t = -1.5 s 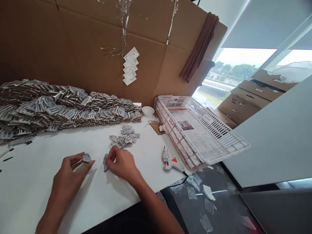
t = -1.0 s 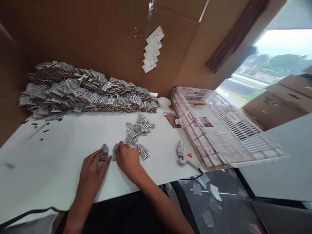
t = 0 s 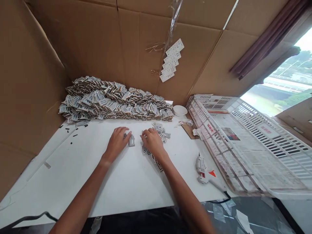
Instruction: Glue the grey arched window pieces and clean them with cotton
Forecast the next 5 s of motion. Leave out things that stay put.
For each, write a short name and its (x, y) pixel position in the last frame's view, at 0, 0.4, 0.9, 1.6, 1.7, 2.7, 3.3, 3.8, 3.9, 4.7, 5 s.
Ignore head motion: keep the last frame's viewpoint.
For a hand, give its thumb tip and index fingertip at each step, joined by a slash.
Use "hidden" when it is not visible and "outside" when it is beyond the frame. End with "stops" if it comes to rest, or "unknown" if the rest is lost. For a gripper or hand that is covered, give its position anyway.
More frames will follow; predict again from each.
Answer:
left hand: (130, 133)/(130, 131) (134, 137)/(133, 133) (133, 138)/(134, 134) (133, 138)/(135, 134) (134, 138)/(135, 134) (128, 135)/(130, 131) (130, 134)/(131, 132) (133, 136)/(131, 133) (133, 136)/(131, 133) (138, 140)/(138, 137) (143, 145)/(144, 138)
right hand: (142, 135)/(143, 134) (141, 144)/(142, 142) (143, 141)/(141, 140) (141, 142)/(143, 141) (141, 140)/(144, 140) (148, 133)/(147, 133) (130, 154)/(137, 147) (151, 133)/(152, 127) (153, 134)/(153, 129) (162, 132)/(160, 131) (154, 130)/(153, 128)

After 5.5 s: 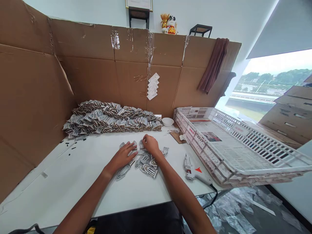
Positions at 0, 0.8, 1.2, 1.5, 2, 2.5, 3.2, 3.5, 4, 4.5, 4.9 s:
grey arched window piece: hidden (150, 135) (148, 144) stops
grey arched window piece: hidden hidden hidden hidden hidden hidden (164, 153) (165, 152) (165, 151) (163, 142) (164, 144)
left hand: (136, 153)/(137, 147) (133, 150)/(137, 147) (135, 151)/(137, 146) (142, 151)/(144, 147) (141, 151)/(144, 148) (141, 151)/(144, 147) (137, 147)/(142, 146) (137, 148)/(142, 146) (137, 148)/(142, 146) (132, 154)/(135, 152) (127, 171)/(127, 169)
right hand: (141, 141)/(143, 140) (146, 136)/(146, 136) (146, 140)/(148, 139) (149, 150)/(152, 147) (152, 139)/(155, 140) (153, 144)/(156, 143) (157, 142)/(160, 139) (156, 142)/(158, 139) (165, 149)/(166, 145) (161, 142)/(163, 139) (141, 159)/(141, 155)

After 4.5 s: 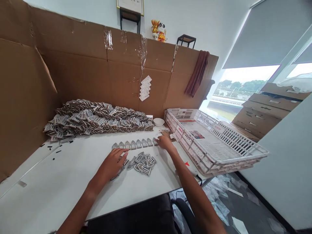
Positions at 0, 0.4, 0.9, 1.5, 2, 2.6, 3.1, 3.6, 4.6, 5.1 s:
grey arched window piece: (117, 173) (117, 172) (106, 170) (113, 161) (116, 157) (115, 160) stops
grey arched window piece: hidden (133, 165) hidden hidden hidden (136, 169) (131, 159) stops
grey arched window piece: hidden hidden hidden hidden hidden hidden hidden (140, 147) (136, 157) (137, 157)
left hand: (126, 154)/(129, 152) (121, 172)/(121, 170) (99, 188)/(115, 177) (113, 170)/(119, 166) (120, 169)/(123, 160) (123, 172)/(126, 163) (120, 173)/(126, 163) (121, 173)/(125, 163) (129, 174)/(130, 162) (130, 175)/(131, 163)
right hand: (154, 142)/(155, 139) (136, 159)/(135, 155) (120, 166)/(120, 159) (127, 157)/(127, 153) (127, 155)/(126, 154) (136, 171)/(134, 166) (130, 154)/(133, 154) (138, 147)/(140, 149) (135, 153)/(136, 151) (139, 154)/(142, 151)

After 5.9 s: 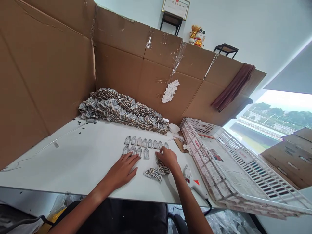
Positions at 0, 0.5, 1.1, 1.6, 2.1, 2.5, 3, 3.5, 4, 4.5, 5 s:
grey arched window piece: hidden (159, 157) (153, 154) stops
grey arched window piece: hidden hidden hidden hidden hidden hidden (166, 156) (166, 148) (160, 153) stops
left hand: (136, 168)/(140, 158) (136, 168)/(140, 158) (136, 167)/(141, 158) (152, 155)/(157, 154) (149, 158)/(154, 157) (152, 158)/(154, 156) (153, 159)/(154, 156) (153, 159)/(154, 156) (154, 160)/(154, 156) (152, 158)/(155, 156) (160, 172)/(165, 173)
right hand: (157, 152)/(160, 153) (161, 155)/(158, 154) (153, 154)/(157, 156) (164, 160)/(161, 157) (166, 161)/(162, 159) (162, 163)/(160, 160) (161, 157)/(161, 155) (165, 145)/(165, 144) (162, 158)/(156, 155) (165, 156)/(165, 154) (162, 158)/(165, 155)

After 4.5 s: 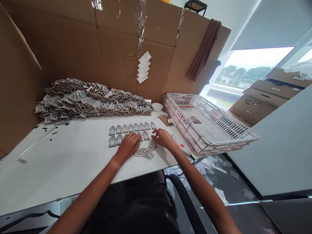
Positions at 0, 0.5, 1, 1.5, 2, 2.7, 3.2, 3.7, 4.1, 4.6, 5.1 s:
grey arched window piece: hidden hidden (155, 130) (154, 137) (151, 136) stops
grey arched window piece: hidden hidden (150, 147) (150, 147) (150, 147) (154, 151) (157, 133) stops
grey arched window piece: (148, 154) (148, 154) (148, 154) (148, 154) (148, 154) (148, 154) (148, 154) (146, 155) (112, 157) (111, 162) (112, 158)
grey arched window piece: hidden hidden hidden hidden hidden hidden hidden hidden (139, 153) (121, 155) (121, 154)
left hand: (140, 142)/(142, 139) (148, 151)/(153, 151) (147, 145)/(151, 146) (146, 142)/(147, 142) (146, 143)/(147, 143) (144, 141)/(146, 137) (147, 147)/(147, 142) (148, 159)/(146, 149) (116, 159)/(110, 154) (115, 165)/(113, 160) (114, 165)/(115, 159)
right hand: (151, 136)/(151, 134) (149, 138)/(152, 135) (154, 133)/(153, 132) (154, 139)/(152, 135) (149, 138)/(148, 133) (159, 151)/(155, 152) (159, 132)/(157, 129) (154, 145)/(150, 144) (143, 156)/(138, 153) (125, 154)/(123, 150) (125, 149)/(121, 146)

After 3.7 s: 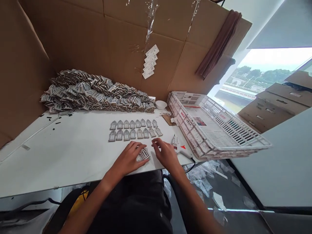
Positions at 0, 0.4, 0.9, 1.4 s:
grey arched window piece: (144, 154) (108, 153) (109, 157) (110, 154)
grey arched window piece: hidden (138, 151) (120, 151) (120, 150)
left hand: (147, 158)/(146, 147) (114, 154)/(109, 148) (113, 160)/(112, 154) (112, 160)/(114, 153)
right hand: (154, 144)/(150, 142) (142, 154)/(137, 150) (124, 150)/(122, 145) (125, 145)/(121, 142)

